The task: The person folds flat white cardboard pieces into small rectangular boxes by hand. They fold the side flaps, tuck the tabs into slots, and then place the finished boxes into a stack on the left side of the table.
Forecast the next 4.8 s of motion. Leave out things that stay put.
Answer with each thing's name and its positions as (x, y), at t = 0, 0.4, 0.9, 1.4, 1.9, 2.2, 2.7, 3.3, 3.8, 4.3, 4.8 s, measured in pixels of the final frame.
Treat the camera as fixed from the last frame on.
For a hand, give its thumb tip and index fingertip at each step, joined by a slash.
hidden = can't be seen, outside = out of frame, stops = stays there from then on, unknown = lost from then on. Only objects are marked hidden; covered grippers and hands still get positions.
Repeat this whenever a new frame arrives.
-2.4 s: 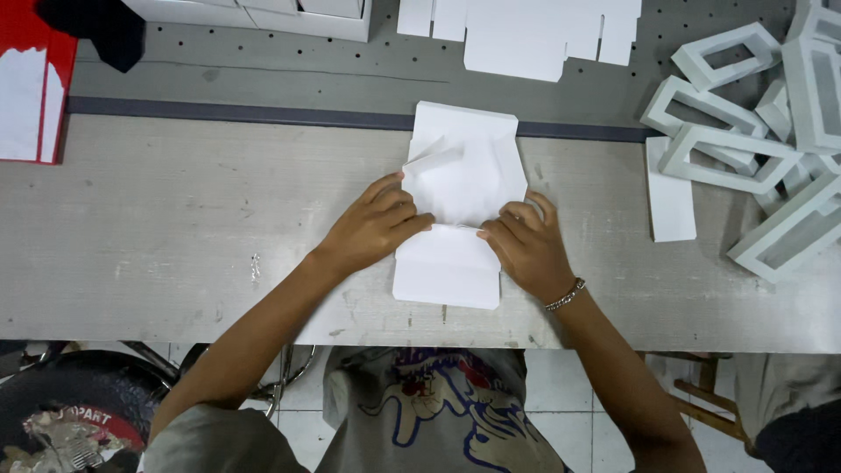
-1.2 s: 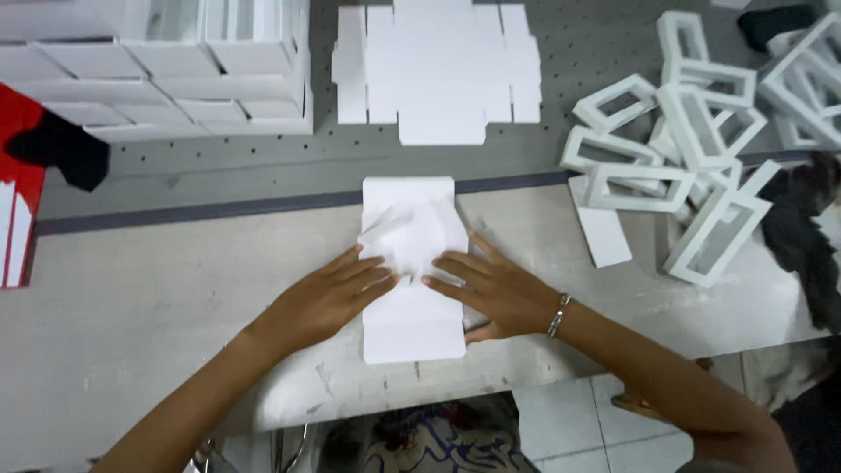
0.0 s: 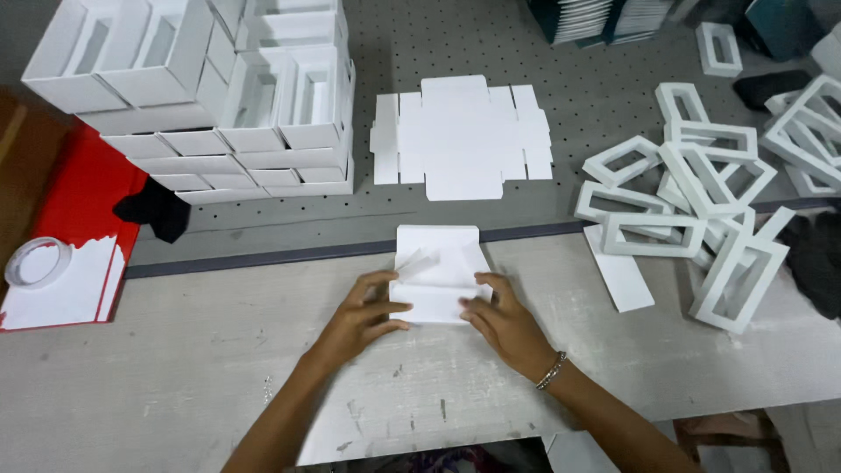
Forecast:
white cardboard box: (438, 279) (443, 274) (446, 273) (462, 277) (462, 252) (447, 244) (450, 244) (449, 245) (436, 246) (434, 264) (435, 266)
left hand: (408, 327)/(409, 305) (416, 320)/(411, 313) (426, 322)/(421, 323) (465, 341)/(461, 330) (452, 313)/(446, 308) (444, 300)/(437, 291) (442, 304)/(435, 291) (439, 305)/(437, 293) (437, 310)/(435, 296) (429, 338)/(428, 322) (424, 331)/(434, 331)
right hand: (466, 319)/(465, 303) (453, 326)/(463, 316) (454, 328)/(468, 325) (471, 355)/(470, 339) (483, 302)/(472, 292) (462, 313)/(461, 296) (462, 316)/(456, 306) (458, 313)/(459, 306) (458, 308)/(451, 296) (446, 337)/(445, 325) (446, 338)/(452, 329)

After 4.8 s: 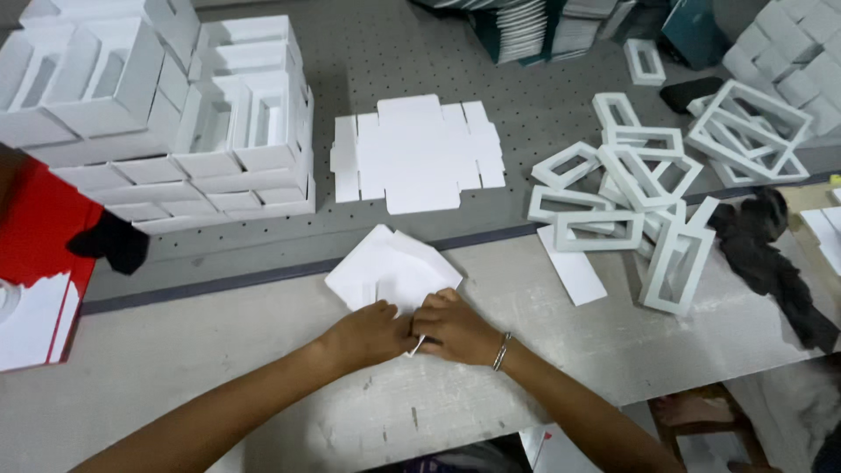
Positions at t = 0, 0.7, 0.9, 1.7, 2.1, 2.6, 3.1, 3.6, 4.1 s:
white cardboard box: (396, 279) (389, 283) (384, 288) (420, 291) (470, 313) (449, 322) (434, 318) (427, 318) (427, 315)
left hand: (390, 344)/(399, 342) (380, 341)/(390, 342) (378, 357)/(390, 353) (401, 360)/(405, 348) (438, 405)/(439, 341) (420, 374)/(423, 366) (409, 363)/(412, 356) (403, 359)/(400, 349) (406, 321)/(406, 313)
right hand: (411, 348)/(416, 338) (406, 354)/(408, 343) (403, 355)/(404, 345) (429, 359)/(432, 341) (437, 375)/(428, 356) (447, 361)/(441, 359) (482, 326)/(460, 318) (471, 311)/(448, 305) (440, 309)/(441, 306)

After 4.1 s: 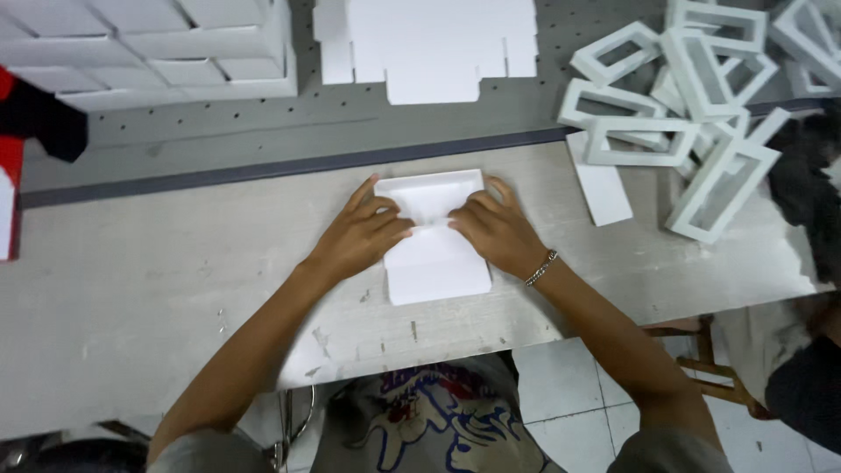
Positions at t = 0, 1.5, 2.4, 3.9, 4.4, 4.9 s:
white cardboard box: (434, 230) (433, 229) (434, 205) (433, 206) (443, 194) (430, 229)
left hand: (409, 235)/(410, 226) (390, 239)/(414, 221) (401, 235)/(404, 224) (402, 233)/(408, 232) (432, 227)/(435, 221) (426, 282)/(427, 252)
right hand: (449, 224)/(450, 220) (478, 293)/(449, 225) (469, 220)/(452, 210) (430, 237)/(455, 223) (448, 227)/(456, 225) (431, 267)/(448, 261)

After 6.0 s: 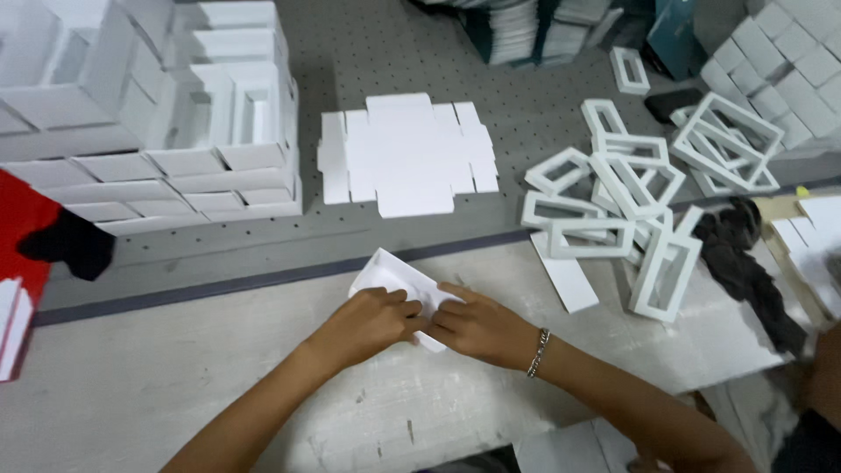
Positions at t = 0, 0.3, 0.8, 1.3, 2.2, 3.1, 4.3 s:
white cardboard box: (405, 294) (408, 292) (406, 296) (408, 296) (408, 314) (423, 296) (427, 314)
left hand: (414, 340)/(410, 330) (417, 338)/(412, 324) (418, 340)/(411, 325) (420, 338)/(408, 325) (422, 348)/(408, 335) (374, 312)/(381, 324) (437, 397)/(426, 362)
right hand: (439, 337)/(431, 329) (434, 339)/(438, 327) (440, 338)/(430, 327) (444, 359)/(439, 332) (425, 351)/(436, 337) (395, 347)/(403, 323) (426, 374)/(443, 343)

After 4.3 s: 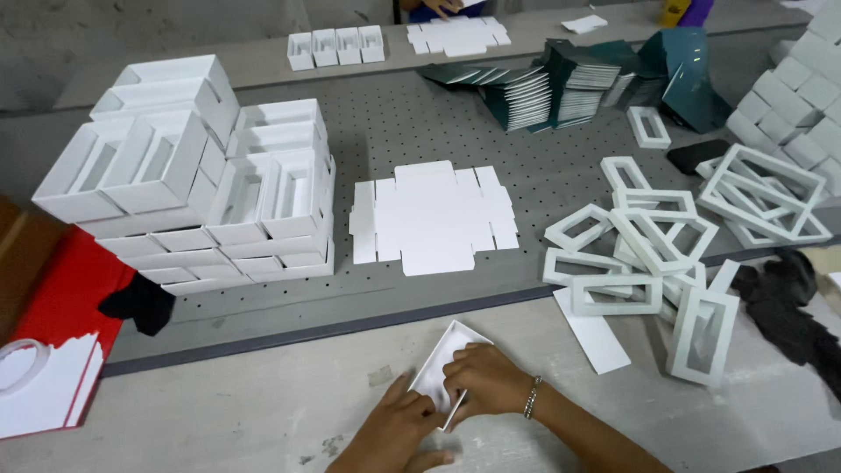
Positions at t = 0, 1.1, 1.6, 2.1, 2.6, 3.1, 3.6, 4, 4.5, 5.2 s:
white cardboard box: (447, 371) (439, 349) (426, 349) (396, 331) (334, 132) (307, 98) (242, 126) stops
flat white die-cut cardboard sheet: (432, 215) (432, 215) (432, 215) (432, 215) (432, 215) (432, 215) (432, 215) (432, 215) (429, 221) (435, 240)
left hand: (456, 459)/(447, 421) (416, 399)/(411, 388) (398, 387)/(398, 352) (349, 355)/(348, 307) (328, 327)/(352, 319) (328, 329)/(349, 321) (328, 330)/(348, 321) (329, 330)/(349, 321) (331, 329)/(354, 319) (348, 344)/(350, 324)
right hand: (446, 434)/(464, 401) (411, 403)/(441, 380) (452, 370)/(465, 303) (432, 367)/(430, 345) (353, 170)/(371, 146) (304, 107)/(317, 97) (250, 143)/(249, 131) (255, 142)/(259, 114) (442, 284)/(435, 257) (452, 308)/(451, 303)

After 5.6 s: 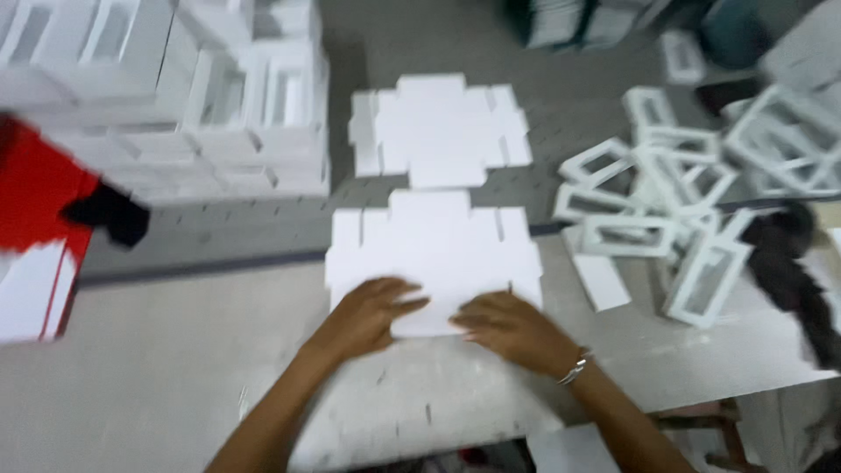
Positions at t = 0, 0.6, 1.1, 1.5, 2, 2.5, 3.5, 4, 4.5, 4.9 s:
flat white die-cut cardboard sheet: (432, 263) (426, 285) (427, 280) (425, 283) (423, 285) (431, 279) stops
left hand: (392, 329)/(425, 303) (380, 335)/(395, 312) (395, 297)/(385, 255) (426, 355)/(425, 298) (432, 373)/(421, 289) (390, 336)/(405, 324) (421, 311)/(431, 288) (439, 355)/(437, 308) (441, 376)/(446, 315) (444, 398)/(434, 311)
right hand: (467, 337)/(457, 322) (481, 329)/(459, 307) (464, 289)/(474, 250) (453, 296)/(435, 266) (425, 307)/(421, 264) (469, 333)/(456, 320) (453, 310)/(445, 284) (451, 334)/(450, 309) (424, 396)/(446, 316) (453, 363)/(455, 311)

